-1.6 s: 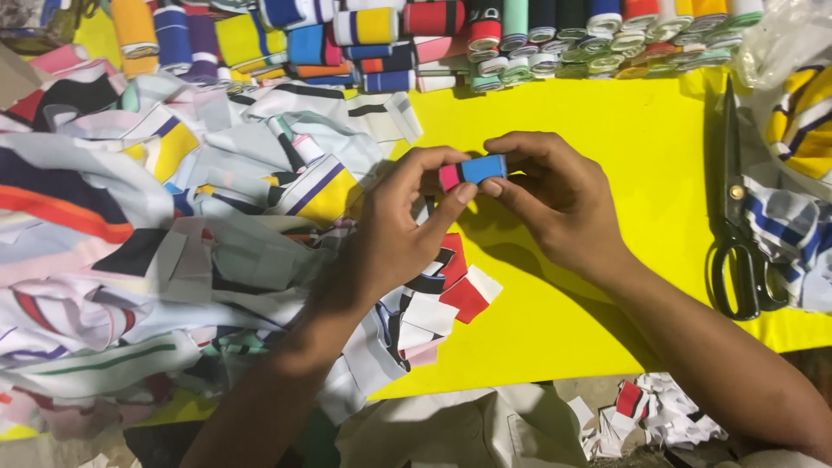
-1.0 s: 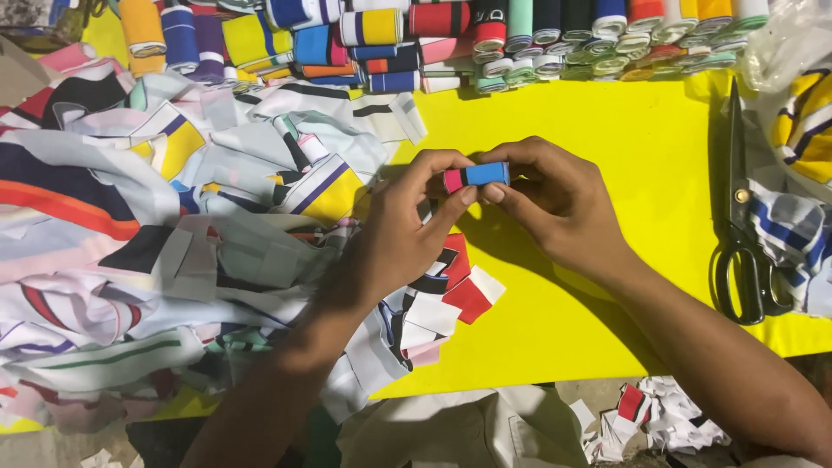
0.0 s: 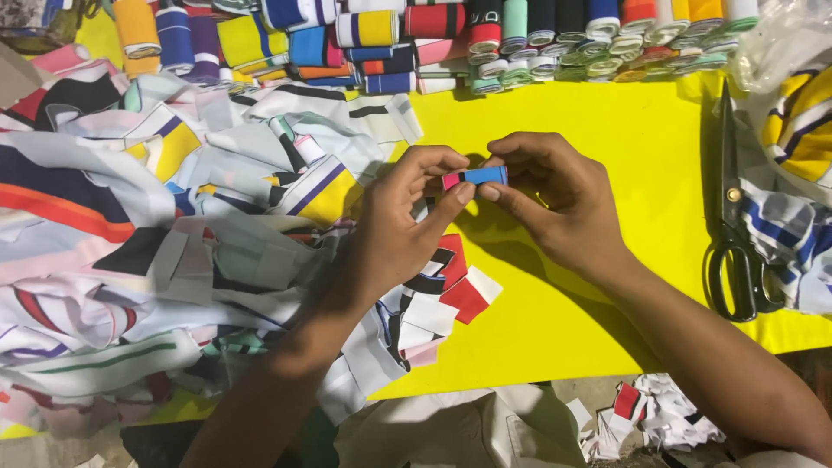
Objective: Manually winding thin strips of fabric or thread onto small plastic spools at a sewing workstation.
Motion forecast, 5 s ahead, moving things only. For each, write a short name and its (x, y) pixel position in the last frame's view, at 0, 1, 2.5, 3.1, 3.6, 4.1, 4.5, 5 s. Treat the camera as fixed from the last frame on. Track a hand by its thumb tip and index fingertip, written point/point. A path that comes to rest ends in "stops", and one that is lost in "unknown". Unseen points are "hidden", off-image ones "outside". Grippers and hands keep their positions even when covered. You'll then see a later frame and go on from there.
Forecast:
blue, black and pink fabric roll: (474, 178) (425, 168) (301, 34) (307, 29) (313, 32) stops
left hand: (468, 191)/(460, 159) (416, 182)/(409, 144) (290, 57)/(284, 42) (308, 72)/(305, 35) (357, 80)/(356, 54) (491, 121)/(498, 110) (491, 114)/(501, 113) (485, 112)/(506, 102)
right hand: (494, 192)/(497, 147) (446, 182)/(442, 150) (335, 28)/(323, 19) (339, 94)/(311, 37) (426, 111)/(420, 101) (512, 120)/(500, 118) (539, 119)/(502, 109) (554, 112)/(510, 108)

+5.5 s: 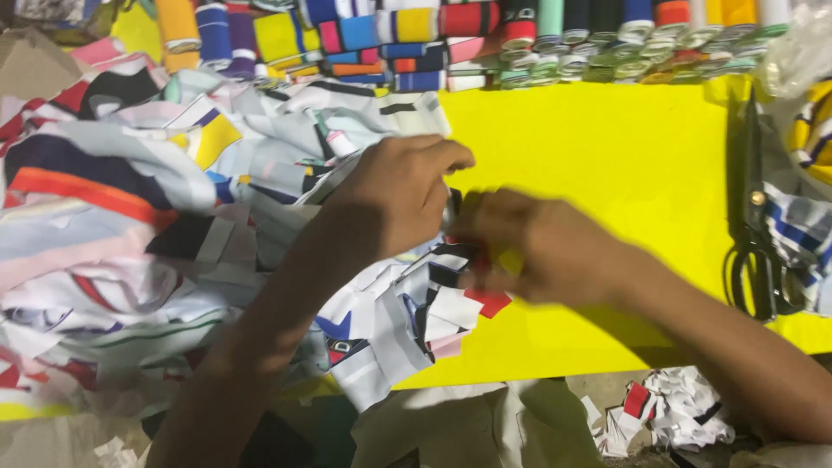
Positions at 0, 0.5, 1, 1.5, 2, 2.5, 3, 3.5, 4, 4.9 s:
red fabric strip with pale pink back: (489, 296) (507, 241) (490, 243) (534, 213) (499, 178) (498, 197) (475, 208) (486, 192) (488, 190) (493, 179)
bunch of white and black fabric strips: (439, 276) (451, 220) (409, 203) (368, 202) stops
left hand: (445, 180)/(468, 161) (438, 336)/(440, 210) (344, 188)/(380, 158) (517, 245)/(515, 220) (446, 187)/(474, 165) (445, 157)/(423, 129) (494, 198)/(458, 106) (490, 190)/(474, 131) (486, 191)/(473, 148) (494, 194)/(478, 152)
right hand: (465, 284)/(450, 241) (515, 195)/(504, 172) (498, 243)/(470, 194) (557, 169)/(537, 151) (568, 142)/(542, 143) (584, 212)/(584, 239) (536, 179)/(514, 178) (512, 167)/(514, 172) (519, 178)/(495, 174) (503, 185)/(497, 173)

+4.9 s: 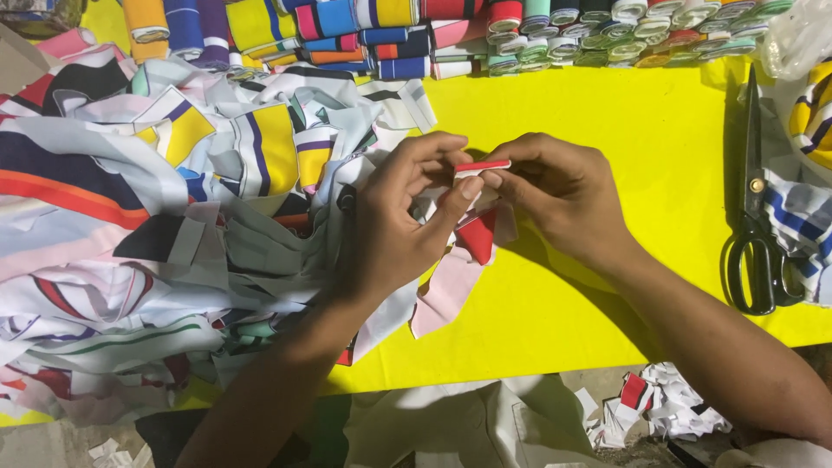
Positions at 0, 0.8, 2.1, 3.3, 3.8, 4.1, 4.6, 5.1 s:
red fabric strip with pale pink back: (481, 173) (481, 190) (480, 168) (481, 167) (479, 170) (480, 171) (481, 180) (481, 171)
left hand: (477, 189)/(461, 145) (458, 186)/(472, 169) (467, 182)/(469, 158) (481, 188)/(468, 149) (481, 194)/(475, 158) (475, 187)/(473, 158) (447, 176)/(467, 160) (474, 190)/(467, 143)
right hand: (489, 179)/(483, 167) (506, 178)/(492, 169) (496, 175)/(488, 156) (498, 181)/(494, 163) (491, 186)/(489, 166) (492, 184)/(486, 165) (506, 177)/(493, 161) (493, 183)/(489, 154)

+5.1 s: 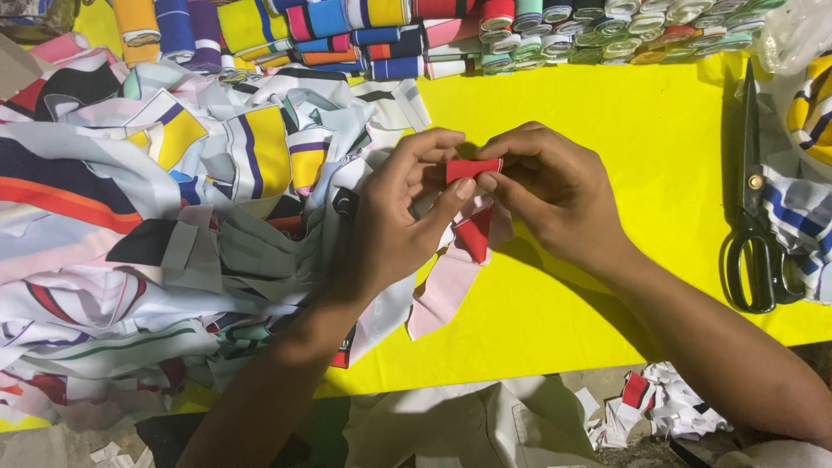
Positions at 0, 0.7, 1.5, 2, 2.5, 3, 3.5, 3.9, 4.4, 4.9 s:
left hand: (466, 190)/(459, 142) (466, 188)/(466, 160) (462, 187)/(464, 159) (468, 193)/(465, 164) (457, 182)/(455, 155) (459, 192)/(462, 162) (464, 188)/(461, 162) (466, 191)/(463, 159) (450, 185)/(451, 156) (429, 182)/(456, 113)

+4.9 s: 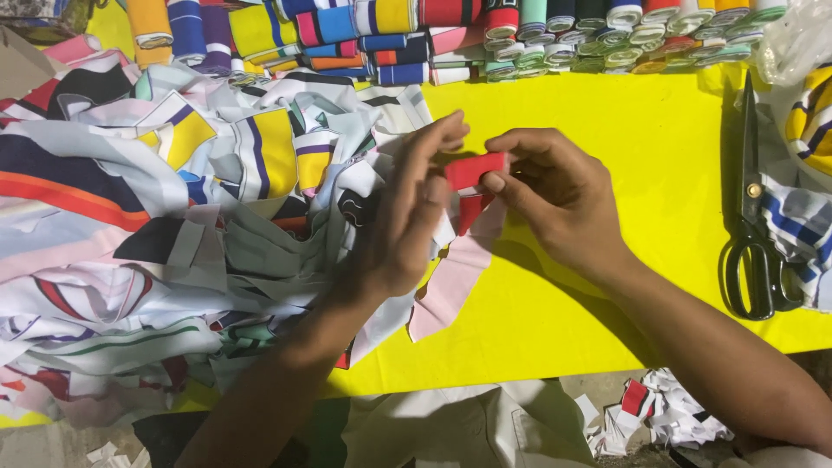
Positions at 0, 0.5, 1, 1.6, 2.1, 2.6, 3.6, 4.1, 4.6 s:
red fabric strip with pale pink back: (476, 173) (481, 170) (487, 171) (576, 97) (489, 184) (488, 179) (479, 175) (475, 187) (472, 176)
left hand: (435, 184)/(461, 118) (472, 191)/(463, 149) (475, 197)/(467, 165) (539, 268)/(572, 263) (487, 207)/(464, 154) (472, 195)/(472, 167) (472, 190)/(466, 165) (470, 196)/(467, 177) (469, 190)/(464, 166)
right hand: (494, 182)/(491, 148) (492, 177)/(489, 160) (498, 178)/(501, 157) (586, 107)/(603, 93) (500, 190)/(502, 168) (500, 184)/(499, 169) (489, 191)/(489, 166) (495, 190)/(482, 179) (487, 186)/(480, 168)

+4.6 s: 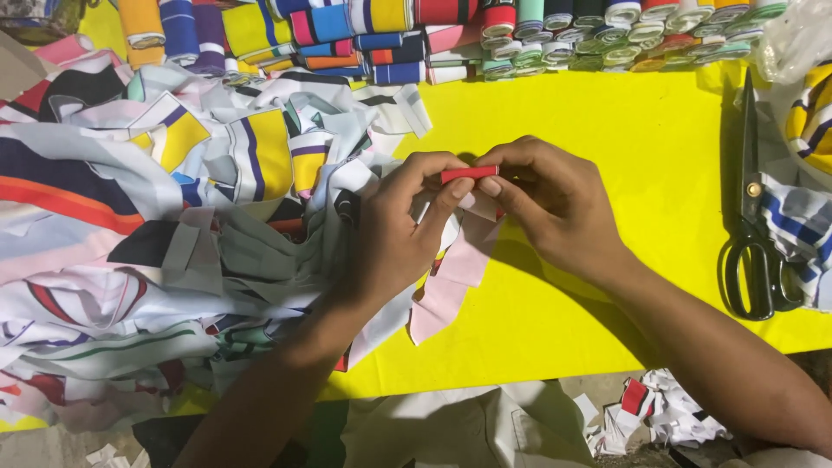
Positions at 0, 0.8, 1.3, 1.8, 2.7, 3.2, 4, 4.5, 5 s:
left hand: (466, 189)/(461, 164) (459, 199)/(460, 168) (472, 192)/(463, 153) (475, 196)/(468, 163) (474, 199)/(466, 164) (470, 194)/(464, 166) (469, 196)/(454, 176) (461, 212)/(461, 170) (470, 193)/(460, 165)
right hand: (485, 184)/(478, 167) (499, 183)/(484, 172) (490, 176)/(486, 169) (489, 181)/(488, 167) (486, 193)/(477, 179) (485, 183)/(476, 162) (482, 190)/(480, 171) (504, 187)/(481, 179) (487, 184)/(481, 171)

